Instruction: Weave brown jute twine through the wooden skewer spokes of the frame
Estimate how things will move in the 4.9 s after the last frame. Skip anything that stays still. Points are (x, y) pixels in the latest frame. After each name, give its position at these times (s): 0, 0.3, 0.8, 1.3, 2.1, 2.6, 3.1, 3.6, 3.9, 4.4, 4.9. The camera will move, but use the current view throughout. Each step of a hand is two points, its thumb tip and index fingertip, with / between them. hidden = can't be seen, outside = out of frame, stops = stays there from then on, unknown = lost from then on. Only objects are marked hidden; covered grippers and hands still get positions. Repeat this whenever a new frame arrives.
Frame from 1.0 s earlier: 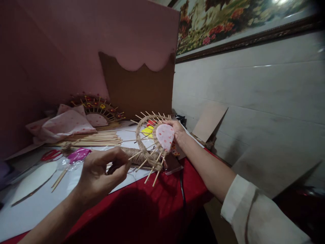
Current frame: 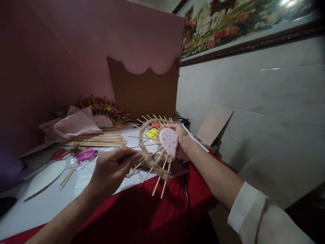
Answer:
fan-shaped skewer frame with pink dotted center: (160, 146) (161, 146) (161, 145) (163, 147) (162, 152) (161, 154) (162, 157) (162, 160) (163, 162) (163, 164) (164, 167)
jute twine strand: (141, 157) (141, 157) (139, 155) (132, 149) (135, 152) (134, 152) (132, 150) (133, 152) (132, 153) (130, 151) (133, 154)
left hand: (139, 158)/(139, 158) (139, 157)/(139, 159) (140, 158)/(141, 159) (135, 149)/(131, 160) (135, 150)/(133, 158) (131, 153)/(133, 154) (131, 150)/(130, 151) (133, 152)/(132, 154) (133, 152)/(129, 157) (130, 148)/(123, 158) (133, 153)/(129, 156)
right hand: (164, 126)/(163, 125) (165, 125)/(162, 125) (165, 126)/(162, 124) (165, 125)/(161, 124) (163, 129)/(160, 126) (161, 131)/(158, 128) (161, 129)/(157, 127) (159, 131)/(156, 129) (157, 133)/(155, 129) (156, 136)/(153, 131) (155, 139)/(150, 134)

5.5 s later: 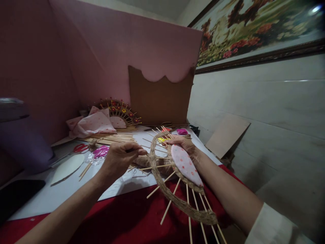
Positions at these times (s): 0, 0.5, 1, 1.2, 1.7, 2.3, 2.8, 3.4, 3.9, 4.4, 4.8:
fan-shaped skewer frame with pink dotted center: (177, 174) (177, 175) (177, 176) (176, 177) (176, 181) (177, 184) (179, 178) (177, 179) (177, 179) (176, 185) (176, 187)
left hand: (146, 152)/(145, 153) (151, 154)/(145, 162) (142, 148)/(134, 155) (143, 145)/(133, 156) (148, 154)/(141, 158) (147, 153)/(140, 158) (146, 154)/(149, 152) (150, 156)/(151, 154) (149, 154)/(150, 156) (150, 153)/(146, 159) (147, 152)/(142, 156)
right hand: (168, 143)/(163, 137) (168, 143)/(163, 139) (168, 145)/(163, 139) (167, 147)/(161, 139) (165, 150)/(159, 142) (166, 153)/(157, 144) (169, 147)/(161, 138) (168, 147)/(163, 139) (168, 146)/(163, 138) (166, 152)/(158, 144) (166, 156)/(155, 146)

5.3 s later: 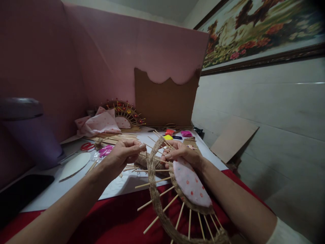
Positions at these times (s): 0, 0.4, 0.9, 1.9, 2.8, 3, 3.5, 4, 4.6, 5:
fan-shaped skewer frame with pink dotted center: (179, 190) (178, 191) (178, 194) (180, 194) (180, 199) (180, 199) (179, 197) (178, 194) (177, 197) (177, 198)
jute twine strand: (146, 148) (150, 151) (149, 153) (148, 157) (145, 149) (144, 147) (145, 146) (149, 152) (148, 147) (146, 147)
left hand: (146, 146)/(142, 154) (150, 152)/(149, 154) (149, 152)/(144, 154) (153, 156)/(148, 160) unknown
right hand: (169, 159)/(158, 148) (168, 160)/(158, 150) (167, 166)/(153, 153) (171, 165)/(156, 151) (169, 176)/(155, 163) (169, 177)/(155, 166) (166, 174)/(156, 163) (166, 168)/(154, 156) (166, 176)/(153, 165) (166, 178)/(153, 165)

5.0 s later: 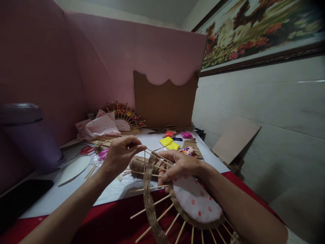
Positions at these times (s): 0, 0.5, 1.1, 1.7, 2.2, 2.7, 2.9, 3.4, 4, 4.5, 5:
fan-shaped skewer frame with pink dotted center: (178, 203) (178, 204) (177, 203) (176, 202) (176, 203) (176, 202) (177, 202) (194, 186) (201, 175) (199, 169) (193, 161)
jute twine strand: (145, 150) (146, 154) (145, 157) (144, 157) (143, 157) (145, 157) (146, 157) (143, 143) (148, 129) (148, 131) (144, 89)
spool of jute twine: (143, 166) (143, 166) (143, 166) (143, 166) (143, 166) (143, 166) (143, 166) (143, 166) (137, 142) (135, 139) (136, 117)
left hand: (146, 147)/(142, 149) (150, 152)/(142, 159) (150, 160)/(145, 161) (150, 159)/(145, 160) (150, 157)/(145, 160) (150, 158)/(146, 159) (151, 157)/(148, 161) (140, 145)/(137, 151) (123, 137)/(122, 138) (124, 134)/(122, 138) (139, 87)/(137, 91)
right hand: (166, 182)/(153, 169) (168, 182)/(152, 170) (165, 176)/(149, 150) (164, 176)/(150, 152) (164, 178)/(149, 155) (164, 177)/(149, 154) (165, 175)/(152, 153) (181, 147)/(172, 131) (196, 130)/(195, 124) (197, 128)/(196, 120) (190, 128)/(189, 119)

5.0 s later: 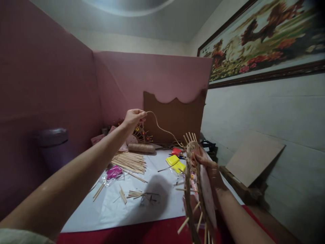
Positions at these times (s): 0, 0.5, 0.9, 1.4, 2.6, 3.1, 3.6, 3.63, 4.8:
fan-shaped skewer frame with pink dotted center: (198, 193) (202, 187) (199, 188) (184, 200) (178, 206) (181, 214) (181, 217) (181, 217) (180, 214)
jute twine strand: (152, 114) (159, 64) (151, 105) (165, 149) (163, 159) (162, 164) (172, 166) (172, 166) (162, 169)
left hand: (148, 112)/(146, 116) (158, 61)/(156, 67) (145, 96)/(146, 99) (169, 154)/(172, 145) (165, 162)/(164, 163) (163, 162)/(160, 164) (175, 173)/(168, 168) (176, 172)/(168, 167) (159, 170)/(157, 174)
right hand: (195, 156)/(195, 145) (198, 155)/(196, 145) (195, 157)/(192, 143) (178, 174)/(172, 157) (173, 181)/(166, 168) (176, 191)/(167, 180) (173, 195)/(158, 176) (173, 194)/(157, 175) (172, 188)/(162, 167)

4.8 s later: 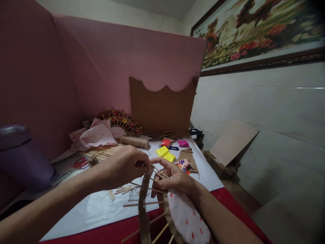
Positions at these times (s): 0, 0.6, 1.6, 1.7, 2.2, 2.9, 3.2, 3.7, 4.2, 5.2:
fan-shaped skewer frame with pink dotted center: (167, 213) (167, 211) (169, 210) (168, 209) (166, 208) (162, 209) (162, 209) (162, 208) (163, 209) (165, 209)
jute twine strand: (150, 167) (143, 163) (145, 169) (145, 169) (142, 167) (138, 177) (140, 180) (140, 182) (135, 174) (140, 183)
left hand: (147, 168)/(144, 173) (140, 163)/(140, 169) (146, 174)/(147, 175) (148, 174)/(148, 176) (141, 169)/(141, 173) (135, 178)/(137, 181) (135, 185)/(142, 185) (136, 186)/(142, 187) (131, 177)/(134, 178) (145, 187)/(146, 189)
right hand: (160, 187)/(149, 164) (160, 185)/(152, 163) (162, 184)/(153, 162) (161, 184)/(152, 160) (159, 183)/(152, 161) (156, 186)/(149, 162) (154, 184)/(149, 167) (156, 183)/(150, 164) (159, 184)/(152, 165) (159, 186)/(150, 172)

